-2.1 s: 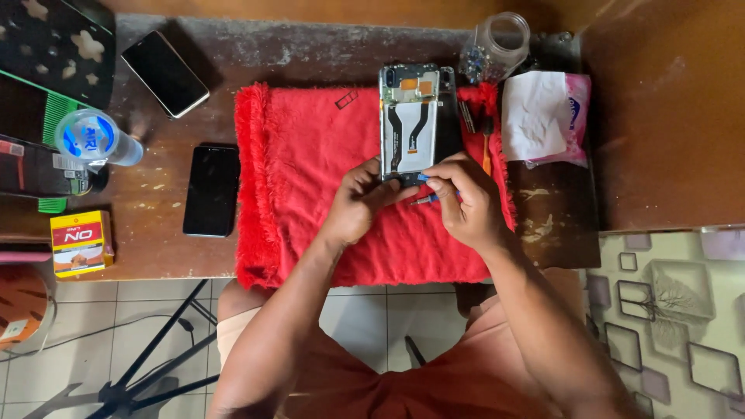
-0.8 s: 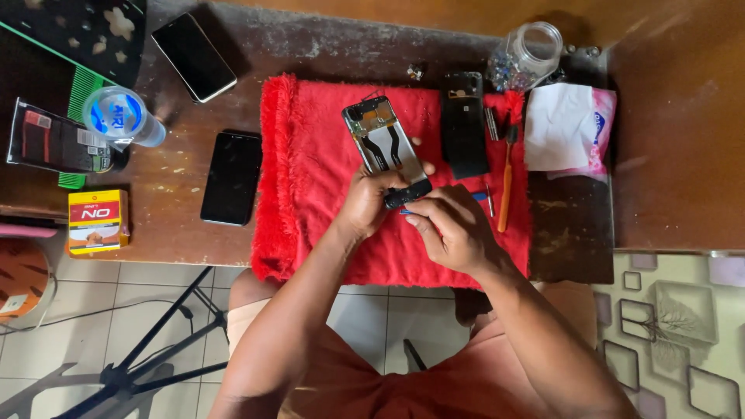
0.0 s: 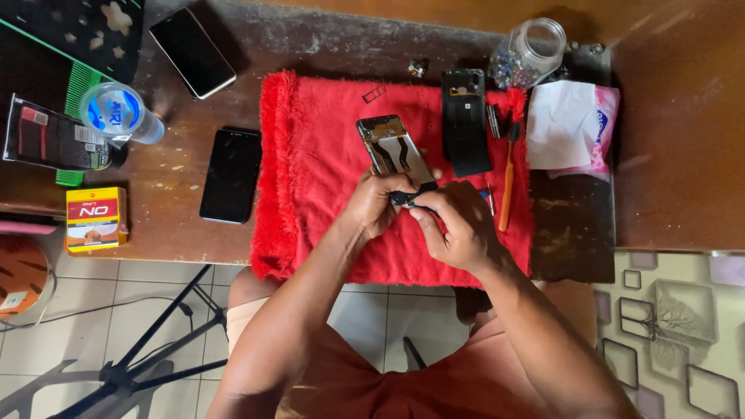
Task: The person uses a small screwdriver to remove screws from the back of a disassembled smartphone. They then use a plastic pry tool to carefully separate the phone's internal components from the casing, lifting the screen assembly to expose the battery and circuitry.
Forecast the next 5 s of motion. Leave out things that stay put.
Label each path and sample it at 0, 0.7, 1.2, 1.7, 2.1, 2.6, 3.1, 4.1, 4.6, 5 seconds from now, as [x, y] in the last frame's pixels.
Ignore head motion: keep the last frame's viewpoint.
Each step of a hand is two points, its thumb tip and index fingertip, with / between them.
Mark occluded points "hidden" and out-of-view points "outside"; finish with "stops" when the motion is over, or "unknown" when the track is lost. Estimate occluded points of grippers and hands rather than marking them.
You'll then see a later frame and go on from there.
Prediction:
opened smartphone: [393, 157] [392, 155] [382, 156] [381, 157] [384, 160] [381, 160] [375, 155] [375, 147] [396, 151] [399, 153]
black speaker cover: [411, 194] [411, 197] [409, 193] [404, 197] [406, 198] [409, 196] [410, 192] [410, 193] [410, 208] [411, 209]
left hand: [427, 179]/[421, 174] [417, 190]/[415, 182] [417, 189]/[416, 181] [413, 192]/[408, 185] [415, 189]/[412, 180] [416, 184]/[416, 186] [415, 183]/[411, 176] [413, 162]/[412, 155] [403, 140]/[435, 148] [388, 149]/[434, 149]
right hand: [416, 208]/[414, 201] [415, 208]/[410, 204] [412, 205]/[405, 201] [414, 203]/[402, 202] [407, 215]/[400, 202] [407, 211]/[403, 202] [411, 208]/[401, 201] [448, 209]/[436, 202] [408, 216]/[400, 202] [410, 216]/[404, 201]

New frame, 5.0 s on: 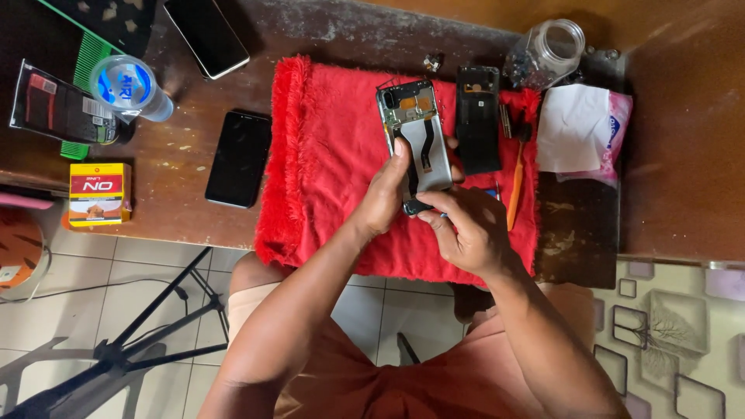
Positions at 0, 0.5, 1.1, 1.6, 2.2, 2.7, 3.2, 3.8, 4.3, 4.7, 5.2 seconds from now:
opened smartphone: [414, 145] [413, 142] [404, 140] [406, 140] [312, 95] [247, 85] [285, 96] [372, 122] [366, 112] [365, 111] [383, 116]
blue plastic pry tool: hidden hidden hidden [470, 196] [492, 169] [464, 126] [469, 155] [474, 194] [470, 207] [469, 210] [459, 207]
black speaker cover: [423, 204] [423, 201] [422, 194] [431, 181] [455, 145] [423, 112] [343, 79] stops
small green circuit board: hidden hidden hidden [414, 197] [340, 157] [287, 142] [315, 156] [387, 181] [389, 168] [391, 168] [404, 173]
left hand: [405, 141]/[449, 144] [414, 128]/[445, 140] [397, 129]/[416, 146] [408, 118]/[419, 131] [273, 89]/[352, 80] [195, 81]/[286, 71] [241, 74]/[280, 70] [322, 99]/[401, 112] [312, 95]/[392, 96] [316, 96]/[392, 94] [330, 97]/[417, 102]
right hand: [421, 210]/[417, 195] [418, 205]/[415, 192] [431, 199]/[430, 181] [441, 185]/[441, 177] [465, 160]/[465, 161] [438, 120]/[440, 119] [390, 84]/[392, 78] [455, 180]/[447, 170] [467, 213]/[463, 207] [463, 200]/[458, 190] [435, 198]/[433, 189]

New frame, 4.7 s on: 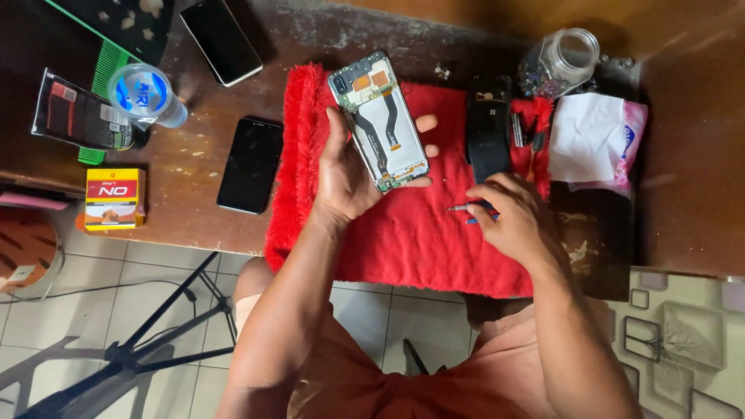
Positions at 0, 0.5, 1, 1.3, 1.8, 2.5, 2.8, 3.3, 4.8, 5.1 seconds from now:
opened smartphone: [378, 121] [396, 127] [375, 112] [394, 122] [419, 134] [415, 131] [417, 132] [416, 134] [407, 135] [409, 136]
blue plastic pry tool: [480, 219] [471, 217] [486, 218] [494, 207] [483, 210] [465, 202] [472, 203] [460, 206] [447, 192] [446, 197]
small green circuit board: [403, 178] [416, 183] [399, 168] [413, 181] [444, 188] [443, 185] [446, 186] [444, 186] [438, 182] [439, 182]
left hand: [330, 107]/[406, 104] [344, 107]/[430, 112] [309, 101]/[399, 98] [324, 108]/[423, 107] [351, 128]/[452, 116] [365, 123]/[457, 121] [368, 124]/[458, 122] [368, 126]/[456, 122] [358, 134]/[439, 118] [361, 137]/[439, 118]
right hand: [473, 209]/[469, 198] [447, 208]/[445, 199] [487, 222]/[485, 217] [492, 212]/[490, 205] [471, 216]/[468, 196] [456, 205]/[447, 200] [467, 207]/[463, 199] [453, 204]/[449, 198] [452, 198]/[449, 187] [453, 197]/[442, 190]

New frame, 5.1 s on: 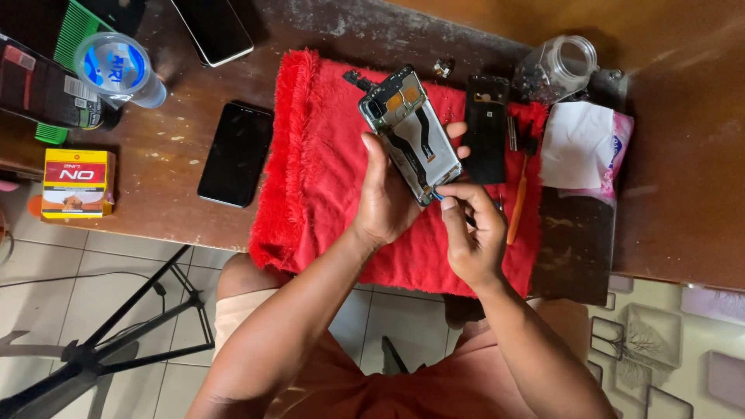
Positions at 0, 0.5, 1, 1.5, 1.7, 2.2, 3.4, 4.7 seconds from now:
opened smartphone: [412, 135] [416, 141] [418, 154] [421, 157] [421, 155] [417, 147] [416, 141] [414, 135]
blue plastic pry tool: [445, 200] [462, 213] [457, 218] [457, 214] hidden hidden hidden [471, 201]
left hand: [362, 134]/[444, 119] [388, 155]/[439, 136] [397, 174]/[441, 185] [396, 196]/[456, 149] [399, 192]/[456, 149] [401, 153]/[449, 166] [392, 140]/[449, 129] [434, 207]/[448, 132]
right hand: [452, 201]/[441, 193] [445, 197]/[440, 202] [442, 198]/[438, 205] [434, 199]/[431, 208] [433, 199]/[430, 205] [430, 198]/[431, 200] [445, 195]/[445, 195] [454, 193]/[458, 192]

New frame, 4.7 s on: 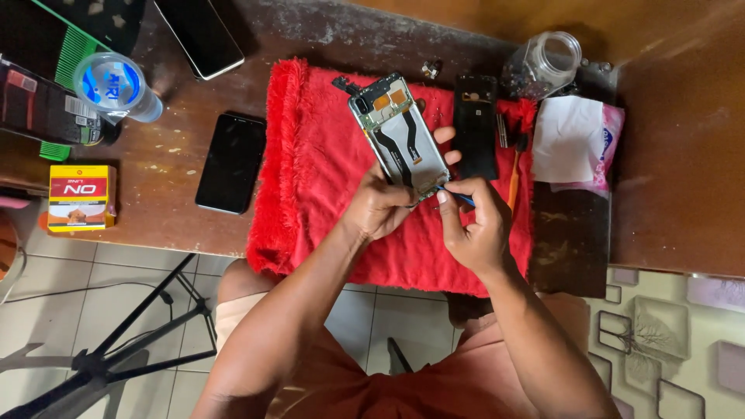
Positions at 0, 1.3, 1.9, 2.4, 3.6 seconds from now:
opened smartphone: [399, 136] [406, 140] [407, 139] [332, 102] [284, 98]
blue plastic pry tool: [461, 198] [462, 204] hidden hidden [478, 202]
small green circuit board: [432, 187] [438, 191] [436, 194] [438, 186] [398, 109]
left hand: [422, 205]/[433, 131] [432, 211]/[446, 137] [437, 210]/[446, 133] [319, 105]/[367, 93] [221, 97]/[308, 79]
right hand: [442, 191]/[446, 190] [442, 198]/[452, 197] [443, 196]/[450, 196] [450, 185]/[458, 182] [381, 105]/[384, 98]

